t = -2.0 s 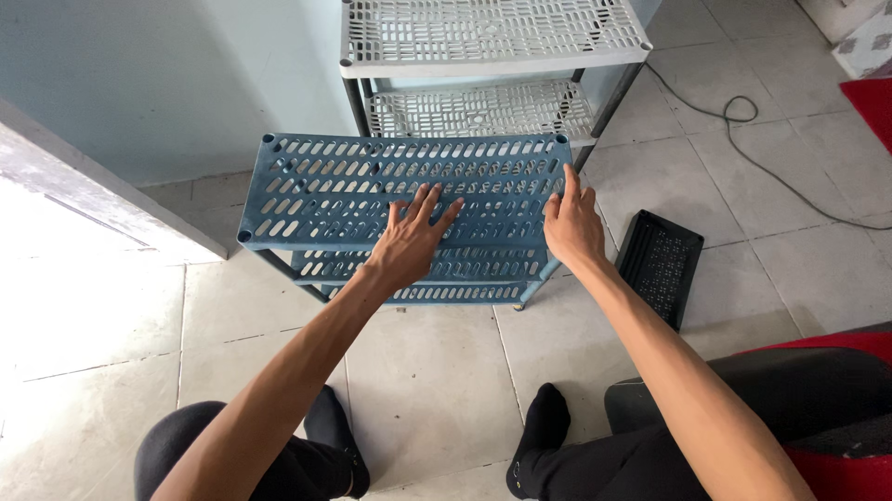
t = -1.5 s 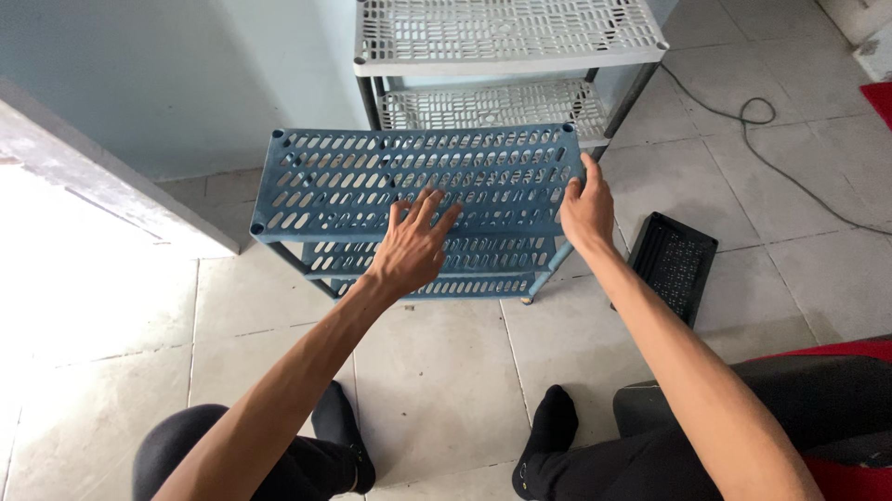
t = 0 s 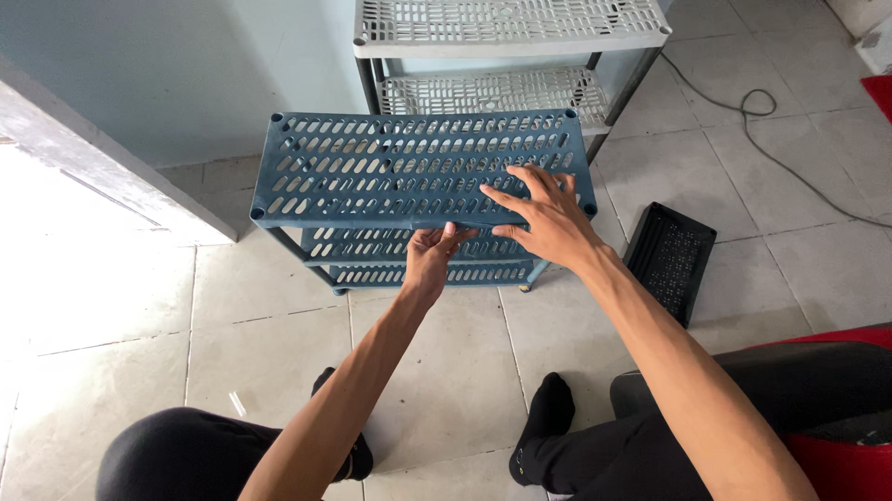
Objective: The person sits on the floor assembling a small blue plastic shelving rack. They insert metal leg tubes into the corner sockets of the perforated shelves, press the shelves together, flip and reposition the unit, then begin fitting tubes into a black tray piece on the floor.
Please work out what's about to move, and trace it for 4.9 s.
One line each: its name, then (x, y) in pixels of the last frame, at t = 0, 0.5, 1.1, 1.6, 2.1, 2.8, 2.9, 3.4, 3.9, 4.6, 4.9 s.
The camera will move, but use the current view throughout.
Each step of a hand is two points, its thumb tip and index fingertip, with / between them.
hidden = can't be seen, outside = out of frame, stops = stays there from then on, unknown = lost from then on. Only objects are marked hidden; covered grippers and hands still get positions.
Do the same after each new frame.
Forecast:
blue plastic shelf rack: (425, 192) (426, 192) (424, 191) (426, 192) (430, 193) (425, 193) (425, 192) (431, 197) (420, 198) (359, 201) (289, 214)
left hand: (452, 225)/(459, 224) (448, 222)/(453, 225) (447, 222)/(451, 221) (449, 222)/(452, 223) (442, 239)/(438, 217) (382, 206)/(378, 200) (380, 206)/(375, 200) (387, 204)/(384, 231) (351, 236)/(386, 189) (289, 233)/(321, 197) (215, 259)/(243, 212)
right hand: (494, 237)/(483, 193) (493, 233)/(483, 191) (493, 233)/(483, 190) (490, 235)/(482, 191) (492, 230)/(489, 186) (541, 191)/(575, 155) (539, 193)/(571, 155) (545, 190)/(566, 153) (509, 244)/(499, 182) (455, 228)/(431, 172) (390, 229)/(355, 177)

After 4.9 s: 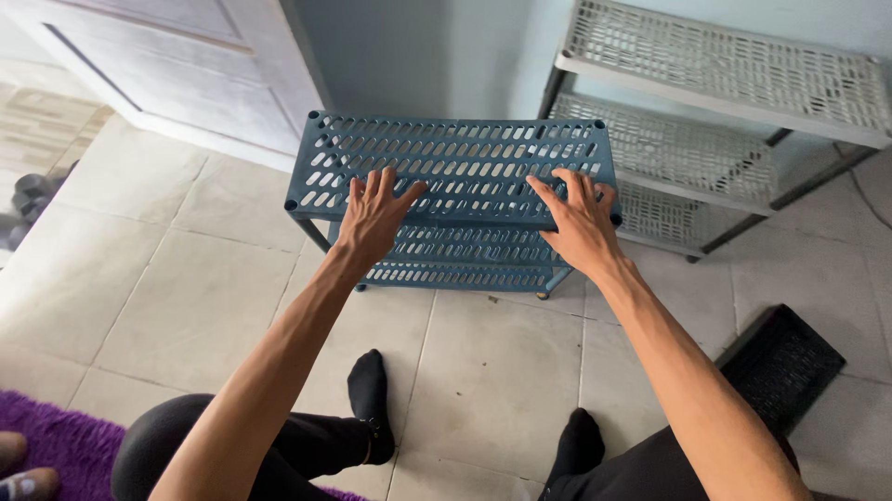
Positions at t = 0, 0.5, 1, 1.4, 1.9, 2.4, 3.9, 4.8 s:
blue plastic shelf rack: (453, 195) (394, 195) (344, 203) stops
black perforated tray: (780, 369) (780, 369) (780, 369) (780, 369) (780, 369) (780, 369) (780, 369) (724, 356)
left hand: (383, 214)/(422, 182) (303, 234)/(340, 190) (336, 257)/(364, 188) (468, 226)/(505, 177) (541, 214)/(571, 197) (514, 202)/(524, 196) (731, 297)/(745, 287) (657, 289)/(666, 275)
right hand: (541, 239)/(532, 181) (470, 221)/(448, 166) (462, 231)/(451, 171) (557, 230)/(569, 174) (652, 250)/(687, 198) (658, 258)/(684, 208) (710, 365)/(749, 356) (638, 330)/(667, 309)

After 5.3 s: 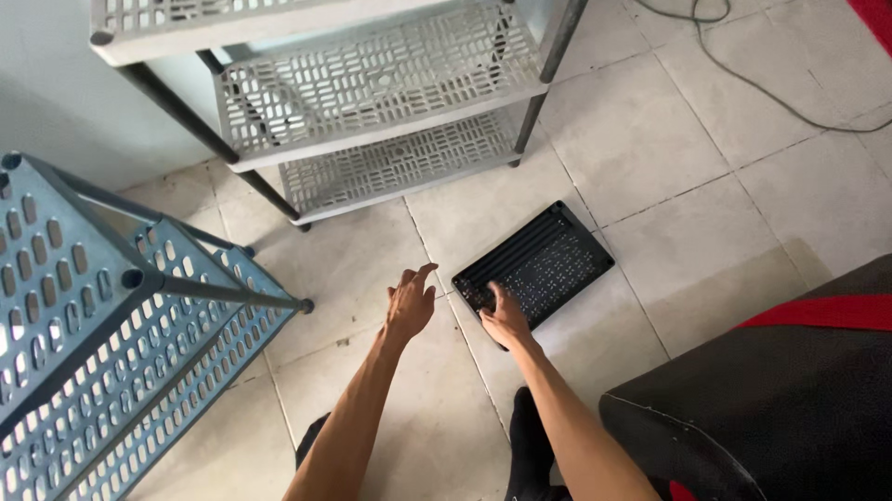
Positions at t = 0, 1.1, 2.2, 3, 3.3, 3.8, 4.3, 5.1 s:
black perforated tray: (537, 270) (450, 315) (432, 324) stops
black leg tube: hidden (441, 298) (449, 276) (441, 309) (445, 296) (472, 274) (489, 310) (485, 312)
bunch of black tubes: (516, 248) (516, 248) (516, 248) (516, 248) (516, 248) (516, 248) (516, 248) (430, 298)
left hand: (432, 292)/(433, 266) (390, 323)/(394, 308) (408, 315)/(407, 307) (392, 354)/(381, 339) (395, 345)/(387, 332) (361, 340)/(364, 327) (374, 349)/(370, 318) (413, 338)/(415, 294)
right hand: (479, 306)/(490, 278) (453, 323)/(444, 294) (451, 278)/(444, 278) (438, 303)/(431, 305) (444, 285)/(430, 289) (471, 267)/(457, 269) (476, 312)/(474, 300) (475, 308)/(478, 297)

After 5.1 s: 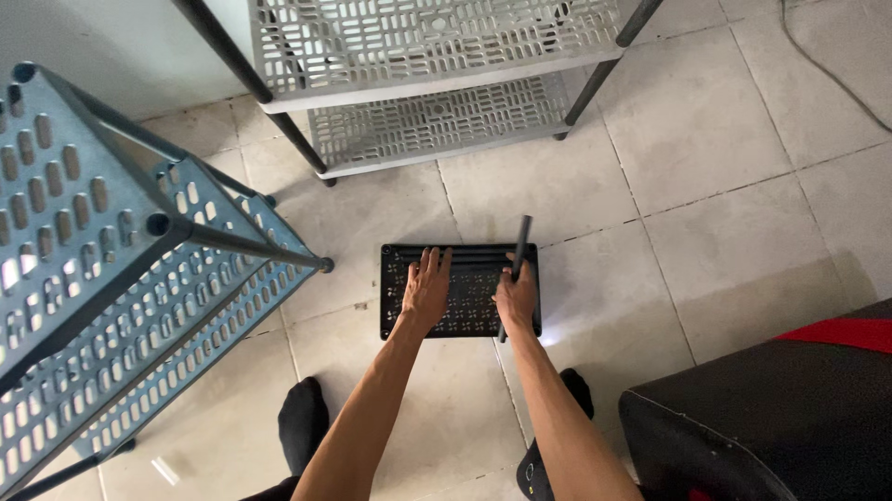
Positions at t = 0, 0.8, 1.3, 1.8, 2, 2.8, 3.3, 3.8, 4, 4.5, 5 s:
black perforated tray: (463, 291) (463, 291) (456, 286) (467, 266) (463, 253) (464, 276) (473, 264) stops
black leg tube: (514, 277) (501, 284) (457, 331) (472, 272) (491, 245) (513, 301) (513, 309) (504, 297) (494, 300) (495, 305) (488, 290)
bunch of black tubes: (457, 256) (444, 263) (355, 275) (350, 248) (353, 243) (388, 252) (380, 261) (373, 265) (378, 264) (379, 270) (379, 274)
left hand: (437, 295)/(445, 249) (419, 289)/(417, 260) (354, 300)/(342, 282) (371, 269)/(348, 251) (378, 260)/(362, 252) (400, 271)/(390, 263) (396, 281)/(382, 272) (387, 293)/(366, 272) (386, 302)/(367, 266) (396, 303)/(365, 262) (395, 308)/(374, 267)
right hand: (505, 272)/(509, 260) (485, 277)/(482, 279) (444, 334)/(447, 313) (461, 268)/(466, 261) (478, 248)/(489, 238) (511, 275)/(502, 278) (508, 285)/(512, 289) (497, 289)/(498, 290) (490, 286)/(494, 285) (489, 286)/(503, 287) (485, 274)/(473, 270)

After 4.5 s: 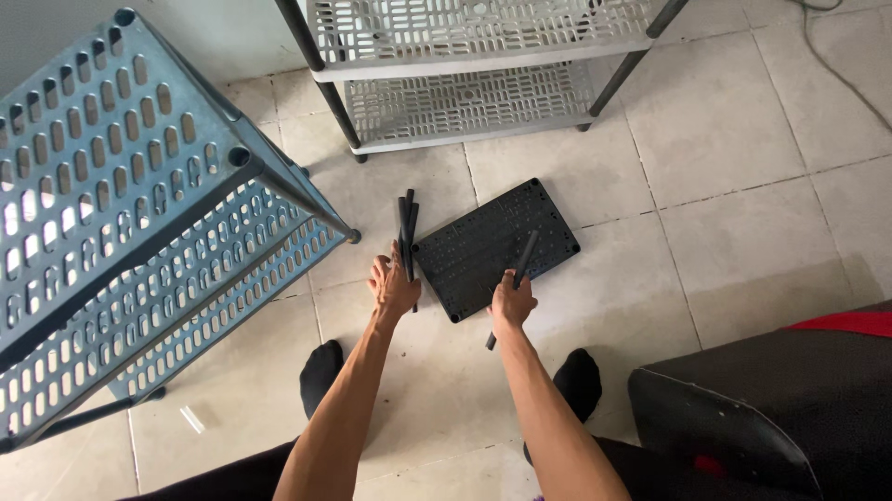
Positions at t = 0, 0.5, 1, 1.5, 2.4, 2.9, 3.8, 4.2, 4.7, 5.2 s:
black perforated tray: (495, 249) (495, 249) (495, 249) (505, 244) (505, 258) (498, 250) (498, 250) (511, 240) (523, 262) (524, 263)
black leg tube: (514, 288) (509, 272) (532, 256) (542, 254) (528, 244) (440, 219) (437, 222) (441, 223) (450, 217) (442, 227)
left hand: (417, 284)/(390, 243) (417, 288)/(399, 248) (430, 285)/(424, 259) (455, 292)/(438, 253) (441, 292)/(432, 250) (392, 269)/(384, 243) (389, 273)/(383, 249) (420, 253)/(418, 218) (457, 224)/(457, 219) (444, 233)/(448, 227)
right hand: (509, 270)/(522, 273) (507, 257)/(495, 254) (539, 244)/(520, 248) (560, 240)/(539, 248) (517, 238)/(510, 241) (426, 220)/(430, 219) (433, 235)/(432, 226) (476, 284)/(493, 236) (482, 290)/(520, 248) (481, 292)/(521, 249)

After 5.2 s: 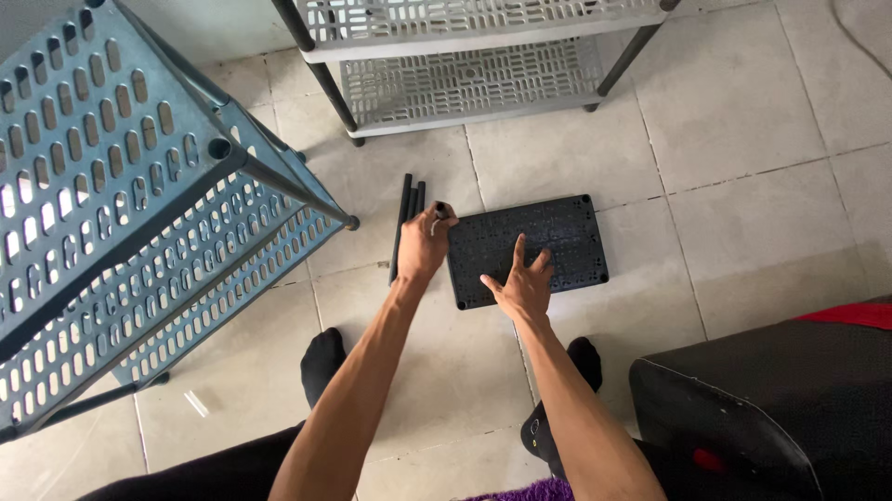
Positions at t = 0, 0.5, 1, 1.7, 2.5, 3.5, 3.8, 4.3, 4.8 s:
black perforated tray: (527, 250) (525, 250) (524, 250) (523, 251) (525, 252) (528, 230) stops
black leg tube: (442, 213) (449, 207) (439, 205) (448, 207) (448, 207) (461, 169) stops
black leg tube: hidden hidden hidden hidden hidden (423, 226) (419, 234) (469, 250) (504, 245)
left hand: (444, 220)/(448, 213) (477, 210)/(458, 220) (454, 176)/(444, 216) (471, 191)/(445, 222) (463, 188)/(451, 218) (425, 274)/(415, 269) (429, 269)/(421, 272) (430, 289)/(433, 277) (393, 272)/(396, 262)
right hand: (483, 280)/(524, 236) (482, 279)/(524, 234) (481, 279)/(524, 233) (481, 280)/(523, 234) (481, 279)/(522, 235) (454, 269)/(489, 231) (480, 260)/(497, 235) (454, 263)/(454, 257) (495, 248)/(495, 244)

